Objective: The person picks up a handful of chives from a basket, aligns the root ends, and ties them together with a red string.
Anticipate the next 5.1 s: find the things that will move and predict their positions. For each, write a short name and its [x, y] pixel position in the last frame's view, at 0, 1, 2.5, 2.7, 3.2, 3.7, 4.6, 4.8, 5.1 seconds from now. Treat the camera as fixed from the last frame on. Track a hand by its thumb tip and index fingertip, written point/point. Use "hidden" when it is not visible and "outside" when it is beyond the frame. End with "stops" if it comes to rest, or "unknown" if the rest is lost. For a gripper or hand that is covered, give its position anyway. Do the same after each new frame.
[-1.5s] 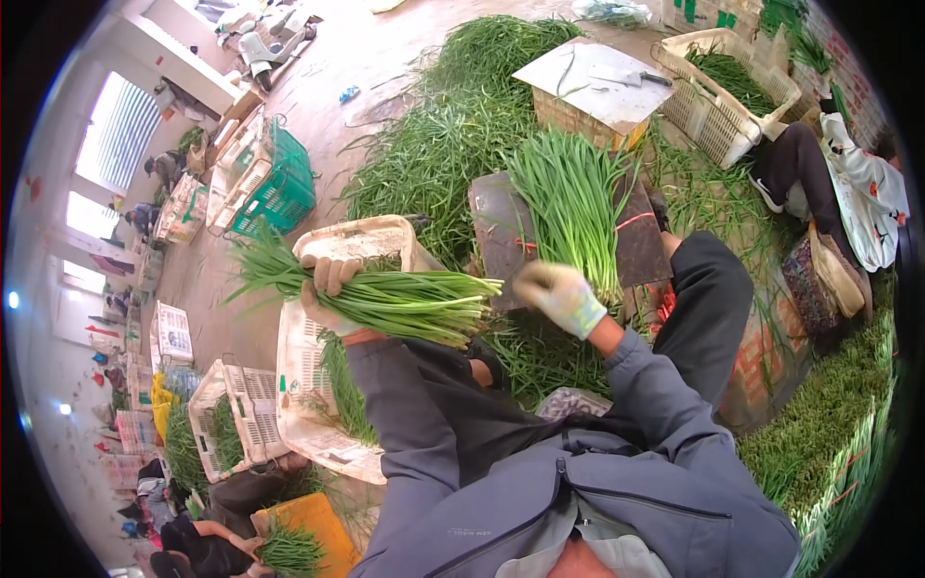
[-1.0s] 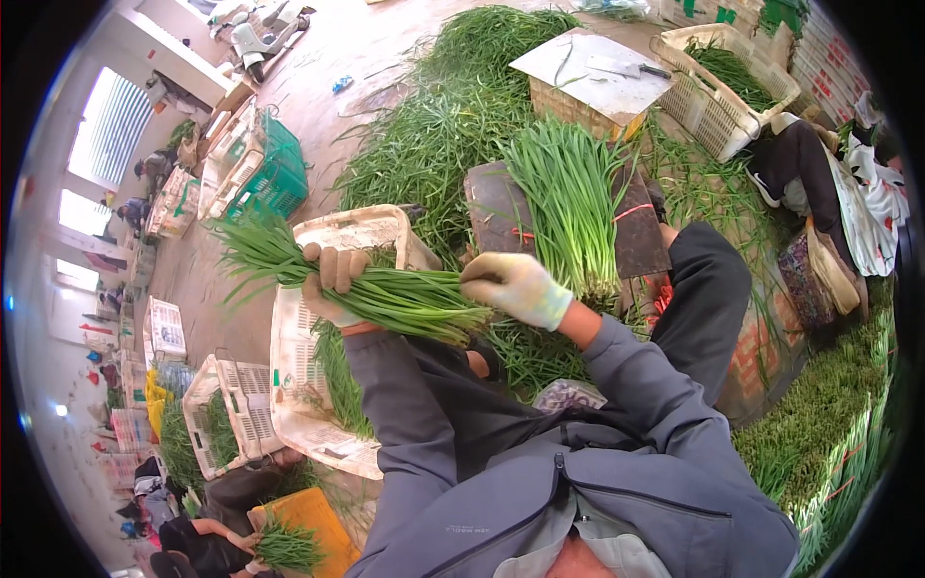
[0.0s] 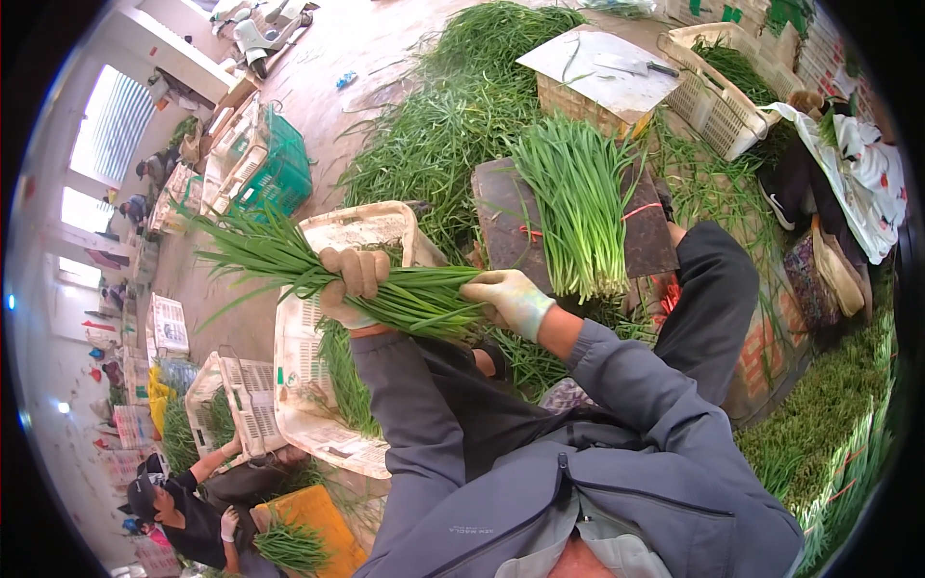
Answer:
handful of green chives: [373, 289] [370, 302] [434, 245] [427, 242] [431, 243] [435, 240] [428, 235] stops
left hand: [337, 282]/[330, 264] [302, 293]/[296, 284] [427, 220]/[422, 204] [424, 218]/[428, 215] [425, 215]/[434, 218] [438, 215]/[448, 217] [424, 213]/[438, 206] stops
right hand: [468, 287]/[461, 291] [534, 350]/[531, 338] [517, 286]/[516, 273] [510, 293]/[507, 278] [498, 288]/[497, 268] [484, 279]/[467, 261] [473, 278]/[475, 252] [488, 264]/[488, 252] [479, 265]/[484, 255]

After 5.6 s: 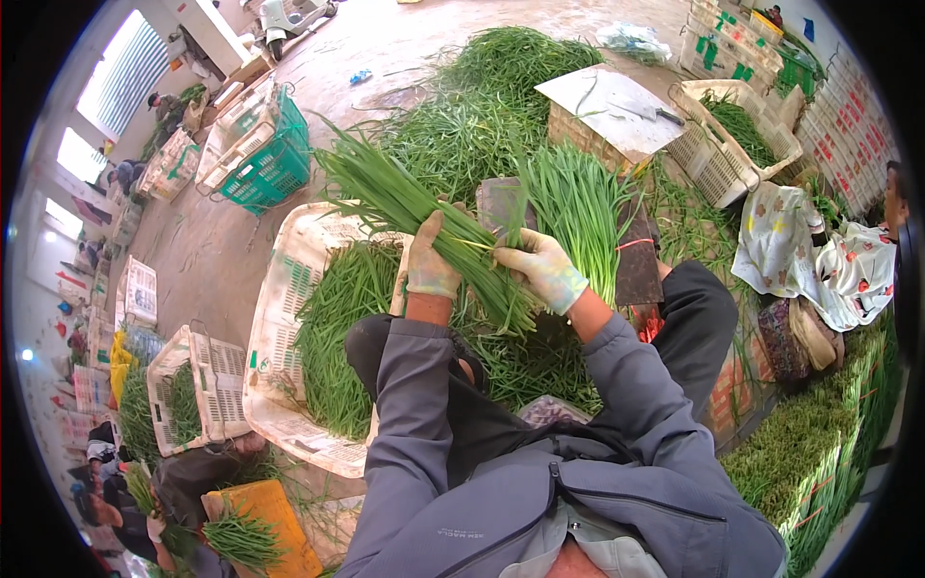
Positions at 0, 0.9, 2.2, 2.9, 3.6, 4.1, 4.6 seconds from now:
handful of green chives: [441, 231] [457, 231] [402, 241] [412, 245] [409, 249] stops
left hand: [434, 216]/[446, 199] [451, 218]/[466, 212] [365, 213]/[376, 211] [374, 214]/[379, 210] [361, 221]/[370, 217] [384, 221]/[393, 222] [366, 227]/[378, 229]
right hand: [498, 256]/[495, 251] [481, 264]/[491, 237] [601, 333]/[589, 327] [533, 278]/[536, 266] [528, 292]/[537, 259] [504, 270]/[508, 245] [541, 269]/[538, 258]

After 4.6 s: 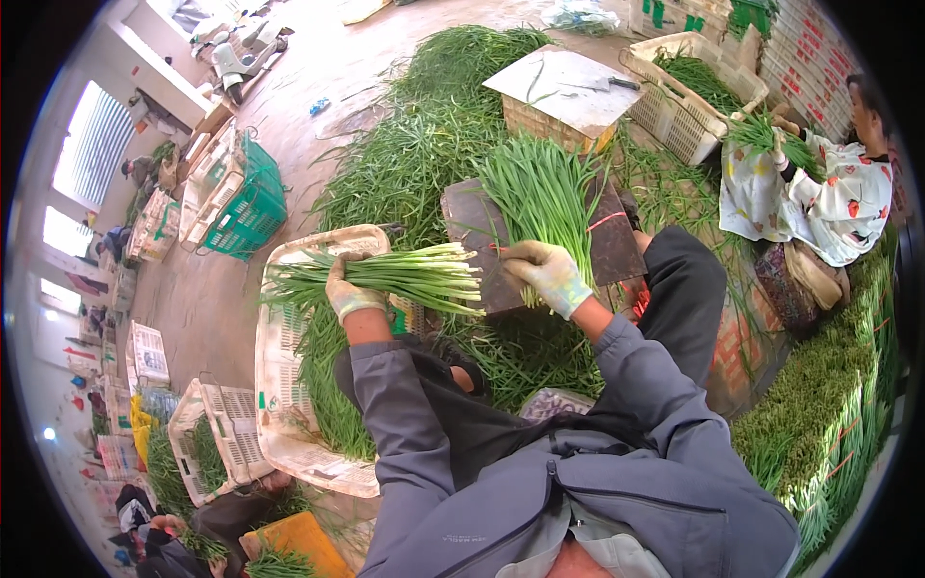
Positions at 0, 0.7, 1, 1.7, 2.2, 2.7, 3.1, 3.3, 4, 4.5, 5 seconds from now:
handful of green chives: [380, 275] [379, 272] [377, 273] [387, 275] [381, 269] [384, 275] [453, 281] [502, 216] [538, 214] hidden hidden
left hand: [333, 259]/[345, 259] [328, 268]/[338, 261] [329, 267]/[340, 259] [341, 263]/[354, 254] [328, 263]/[338, 257] [352, 247]/[362, 247] [464, 269]/[468, 272] [514, 222]/[511, 213] [516, 237]/[510, 242] [532, 242]/[492, 249] [553, 244]/[494, 251]
right hand: [504, 267]/[501, 257] [497, 301]/[491, 287] [482, 316]/[482, 275] [471, 272]/[457, 274] [516, 281]/[503, 274] [490, 291]/[513, 232] [509, 349]/[517, 287] [552, 303]/[561, 250] [532, 277]/[563, 231] [575, 256]/[592, 243] [555, 279]/[569, 259]

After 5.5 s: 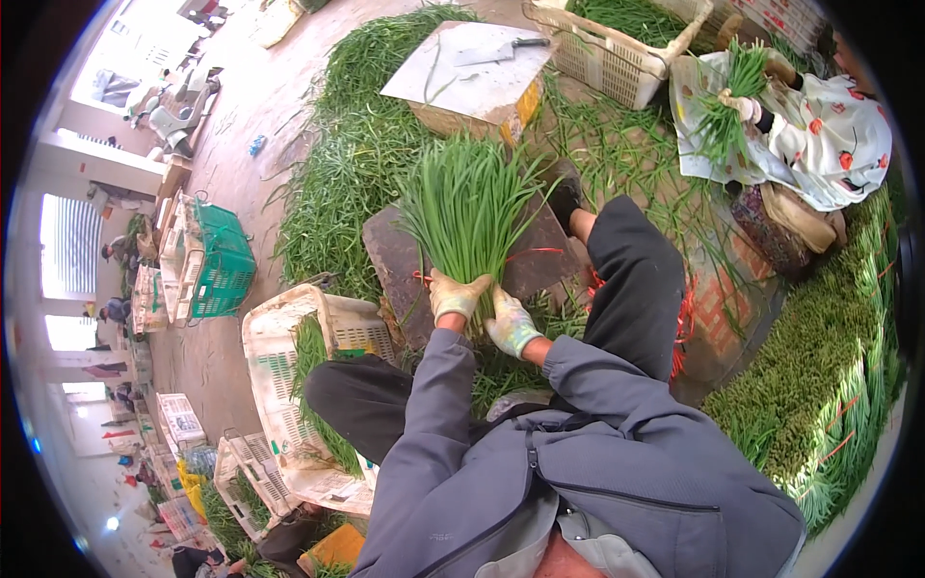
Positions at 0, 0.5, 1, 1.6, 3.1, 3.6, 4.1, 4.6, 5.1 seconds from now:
red string: [532, 251] [525, 239] [544, 276] stops
small bunch of green chives: hidden hidden hidden hidden [464, 251] [767, 266] [692, 331] stops
left hand: [487, 278]/[431, 271] [488, 280]/[431, 272] [484, 277]/[427, 270] [442, 278]/[442, 276] [498, 280]/[443, 268] [477, 282]/[426, 270] [464, 281]/[425, 271] [421, 276]/[442, 274] [489, 284]/[444, 268]
right hand: [486, 320]/[497, 283] [522, 239]/[526, 232] [528, 282]/[529, 283] [504, 326]/[524, 310] [502, 282]/[503, 282] [735, 341]/[736, 326] [659, 359]/[670, 360] [464, 298]/[473, 292] [477, 343]/[473, 338]

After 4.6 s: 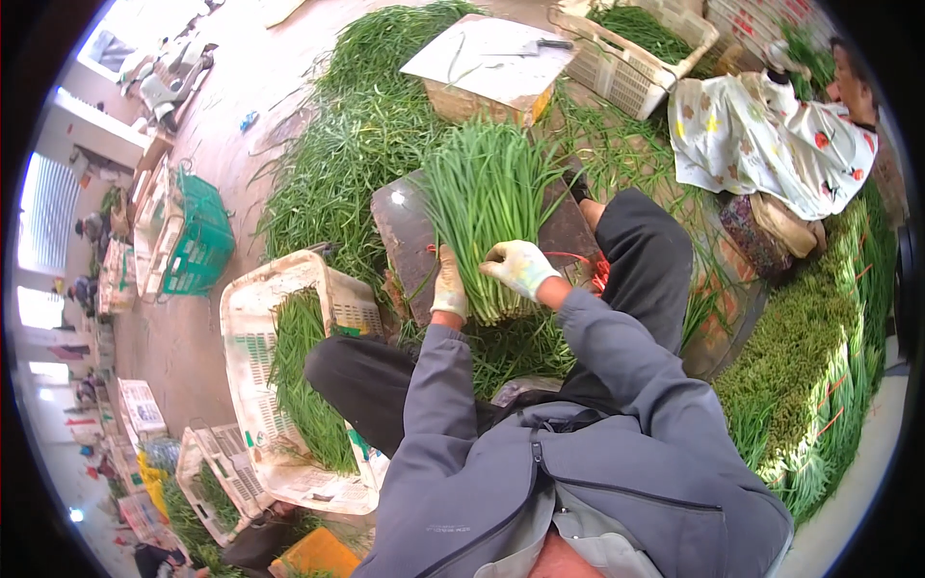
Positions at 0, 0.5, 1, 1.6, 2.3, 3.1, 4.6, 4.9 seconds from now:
red string: [568, 256] [568, 256] [553, 253] [549, 254] [549, 254] [551, 247] [478, 256] [475, 256]
left hand: [443, 244]/[455, 250] [505, 263]/[456, 244] [435, 267]/[437, 263] [435, 267]/[432, 263] [434, 261]/[428, 257] [435, 250]/[434, 251] [474, 260]/[472, 255] [468, 256]/[466, 255]
right hand: [489, 268]/[495, 265] [508, 310]/[502, 307] [564, 249]/[560, 257] [565, 238]/[560, 239] [564, 237]/[560, 239] [565, 234]/[561, 233] [480, 259]/[485, 259] [477, 262]/[484, 261]

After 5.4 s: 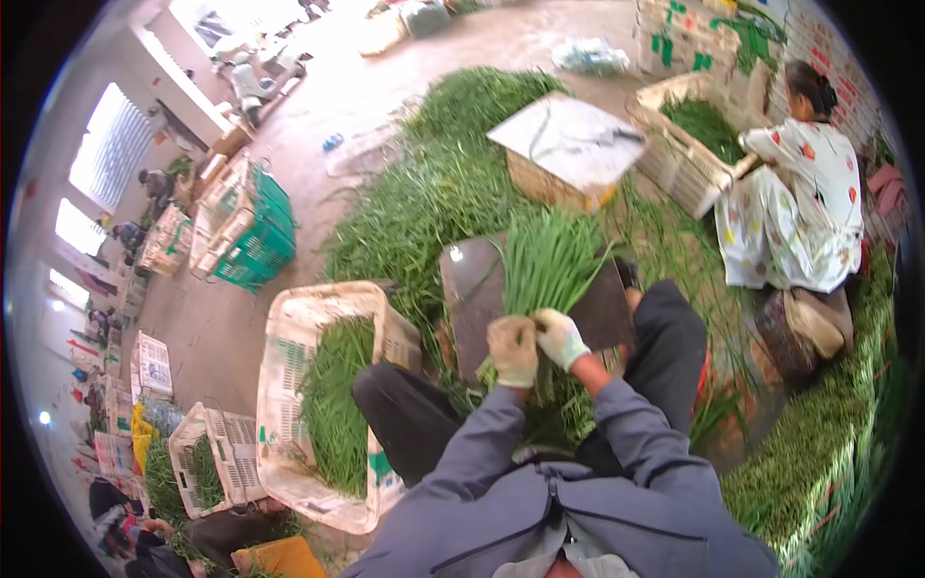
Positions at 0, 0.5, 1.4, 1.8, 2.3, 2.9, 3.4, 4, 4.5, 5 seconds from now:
large bundle of green chives: [543, 293] [539, 300] [520, 314] [516, 318] [507, 307] [511, 307] [504, 304] [509, 302] [507, 300] [509, 294]
red string: [532, 321] [510, 334] [512, 346] [504, 349] [502, 337] stops
left hand: [528, 326]/[527, 323] [535, 361]/[489, 327] [520, 359]/[511, 345] [519, 367]/[504, 345] [507, 348]/[498, 333] [504, 350]/[497, 334] [495, 343]/[504, 337] [518, 358]/[495, 339] stops
right hand: [530, 328]/[529, 319] [515, 336]/[513, 335] [524, 353]/[525, 341] [522, 356]/[530, 349] [532, 360]/[532, 360] [530, 448]/[530, 439] [529, 391]/[535, 394] [515, 388]/[520, 396] [513, 384]/[516, 391] [523, 345]/[531, 343]

